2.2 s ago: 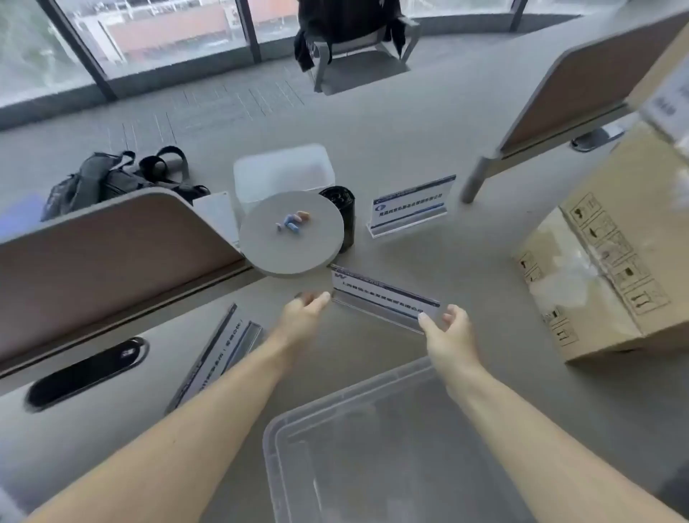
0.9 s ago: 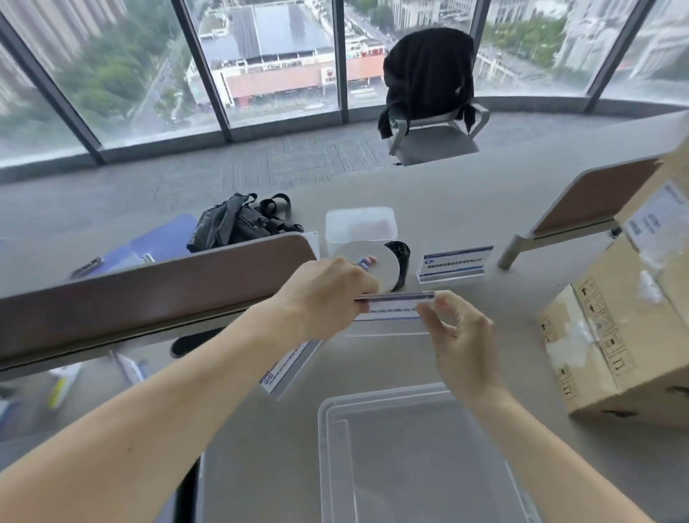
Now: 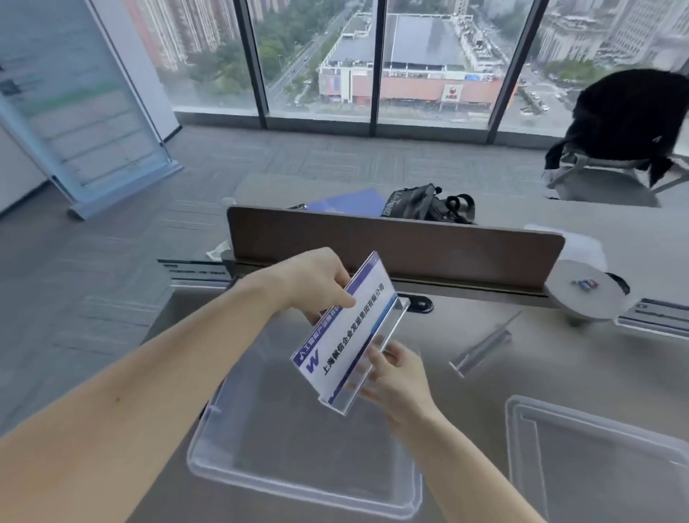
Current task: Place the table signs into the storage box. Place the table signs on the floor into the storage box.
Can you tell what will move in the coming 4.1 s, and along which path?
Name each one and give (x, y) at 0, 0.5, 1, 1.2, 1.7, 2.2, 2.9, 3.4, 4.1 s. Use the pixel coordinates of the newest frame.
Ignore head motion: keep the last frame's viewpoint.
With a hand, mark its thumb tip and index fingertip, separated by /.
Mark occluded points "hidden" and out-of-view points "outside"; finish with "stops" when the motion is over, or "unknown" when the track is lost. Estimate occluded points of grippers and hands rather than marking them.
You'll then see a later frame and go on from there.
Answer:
acrylic table sign with purple W logo: (347, 332) (282, 390) (266, 349) (262, 348) (238, 407) (240, 388) (325, 362) stops
left hand: (351, 298)/(349, 309) (274, 378)/(269, 383) (249, 382)/(256, 376) (245, 382)/(253, 374) (243, 351)/(247, 340) (239, 353)/(230, 343) (620, 283)/(593, 244) outside (672, 323)/(632, 302)
right hand: (371, 348)/(360, 344) (293, 407)/(293, 406) (275, 404)/(268, 402) (269, 404)/(266, 400) (263, 390)/(267, 385) (260, 376)/(275, 383) outside outside outside

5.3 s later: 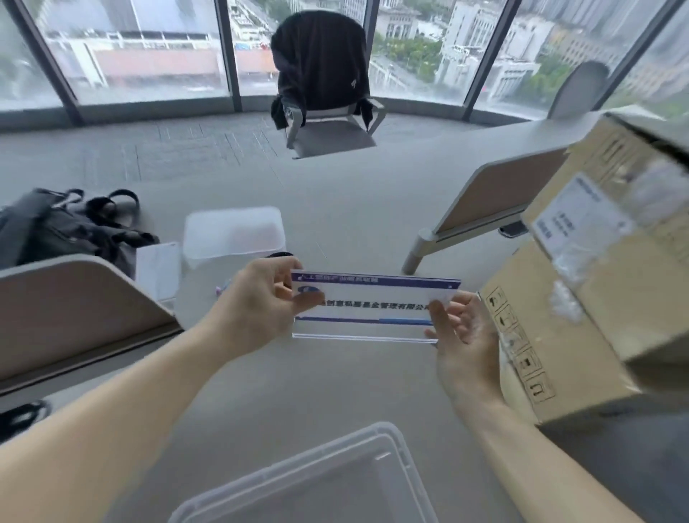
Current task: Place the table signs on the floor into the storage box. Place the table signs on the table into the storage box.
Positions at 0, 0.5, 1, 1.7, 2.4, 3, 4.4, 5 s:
acrylic table sign with blue oval logo: (372, 307) outside hidden hidden outside outside outside outside
acrylic table sign with long accounting firm name: (141, 428) (141, 428) (141, 428) (141, 428) (141, 428) (141, 428) (132, 438) (115, 425)
right hand: (432, 295)/(438, 298) outside unknown

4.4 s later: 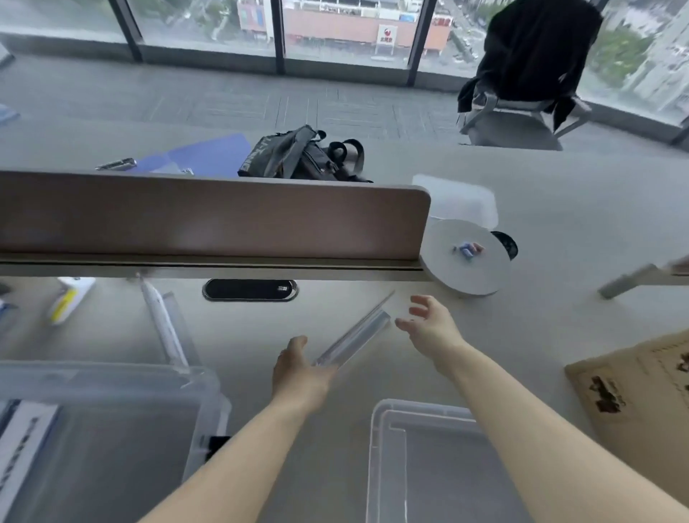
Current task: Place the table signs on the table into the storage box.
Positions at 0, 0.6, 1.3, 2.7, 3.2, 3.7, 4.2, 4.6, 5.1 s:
acrylic table sign with long accounting firm name: (354, 335) (345, 320) (194, 288) (40, 468) (20, 465) (10, 472) stops
acrylic table sign with square logo: (168, 324) (168, 324) (168, 324) (168, 324) (168, 324) (168, 324) (168, 324) (154, 326) (80, 294)
left hand: (336, 363)/(305, 336) (313, 310)/(303, 317) (34, 238)/(46, 252) outside outside outside (44, 323)/(59, 312) (81, 308)/(95, 284) outside/(3, 284)
right hand: (396, 321)/(409, 299) (388, 301)/(391, 310) (274, 247)/(279, 263) (39, 496)/(29, 502) (32, 476)/(63, 466) (54, 325)/(69, 317) (111, 336)/(162, 312) (168, 329)/(150, 329) (76, 291)/(77, 279)

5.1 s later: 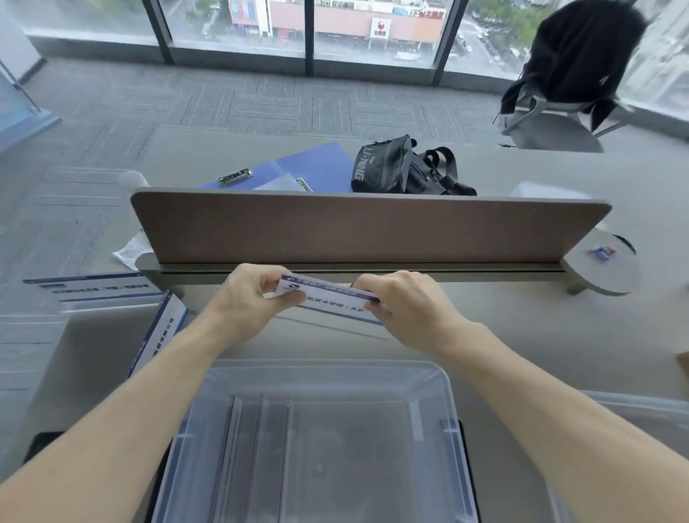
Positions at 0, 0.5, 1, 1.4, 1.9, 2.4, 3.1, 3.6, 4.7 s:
acrylic table sign with square logo: (329, 301) (337, 364) (332, 489) (315, 476) (322, 464) (316, 460) (317, 440) stops
acrylic table sign with colorful diamond logo: (159, 332) (159, 332) (159, 332) (159, 332) (159, 332) (159, 332) (159, 332) (159, 332) (84, 321)
left hand: (304, 294)/(307, 294) (286, 390)/(295, 358) (352, 500)/(356, 497) (309, 483)/(305, 508) (323, 468)/(319, 492) (306, 469)/(307, 480) (184, 469)/(180, 420) (96, 407)/(67, 378) outside
right hand: (367, 299)/(359, 289) (372, 412)/(361, 397) (376, 498)/(361, 479) (359, 477)/(357, 452) (338, 478)/(334, 483) (316, 478)/(308, 475) (272, 411)/(275, 373) (136, 347)/(121, 322) (119, 281)/(119, 280)

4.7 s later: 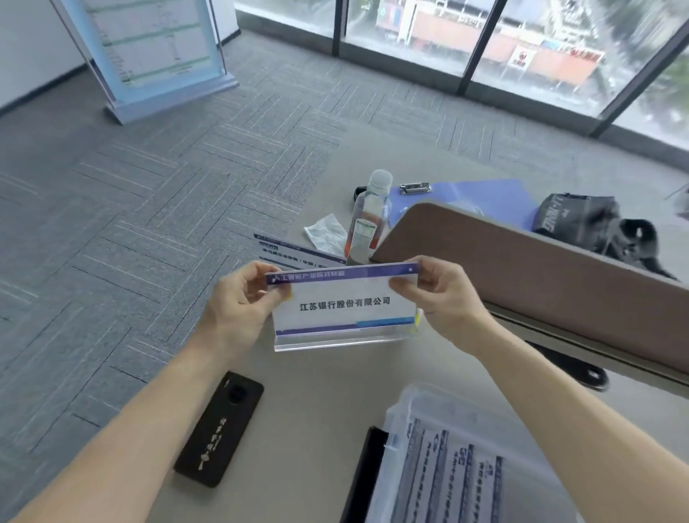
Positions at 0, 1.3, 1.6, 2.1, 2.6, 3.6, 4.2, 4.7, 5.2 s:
acrylic table sign with colorful diamond logo: (343, 305) outside outside outside outside outside stops
acrylic table sign with KPMG logo: (296, 254) (296, 254) (296, 254) (296, 254) (296, 254) (296, 254) (296, 254) (299, 262) (292, 272)
left hand: (290, 290)/(288, 283) outside outside outside outside/(484, 502) (442, 424)/(426, 392) (250, 282)/(239, 274) (265, 257)/(258, 243) (256, 270)/(251, 278)
right hand: (393, 283)/(391, 280) outside outside outside outside (571, 433)/(555, 397) (309, 297)/(331, 297) (322, 281)/(337, 279) (320, 284)/(340, 281)

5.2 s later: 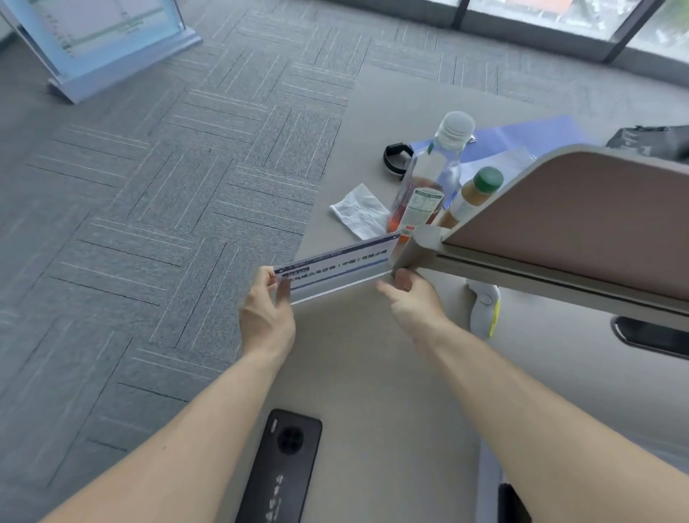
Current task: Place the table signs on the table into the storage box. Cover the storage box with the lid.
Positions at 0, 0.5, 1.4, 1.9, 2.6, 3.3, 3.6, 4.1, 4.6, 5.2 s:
acrylic table sign with KPMG logo: (336, 269) (352, 336) hidden outside outside outside outside outside outside outside
left hand: (289, 272)/(285, 283) (297, 354)/(291, 372) outside outside outside outside outside outside outside outside
right hand: (377, 281)/(395, 270) (418, 307)/(427, 279) unknown

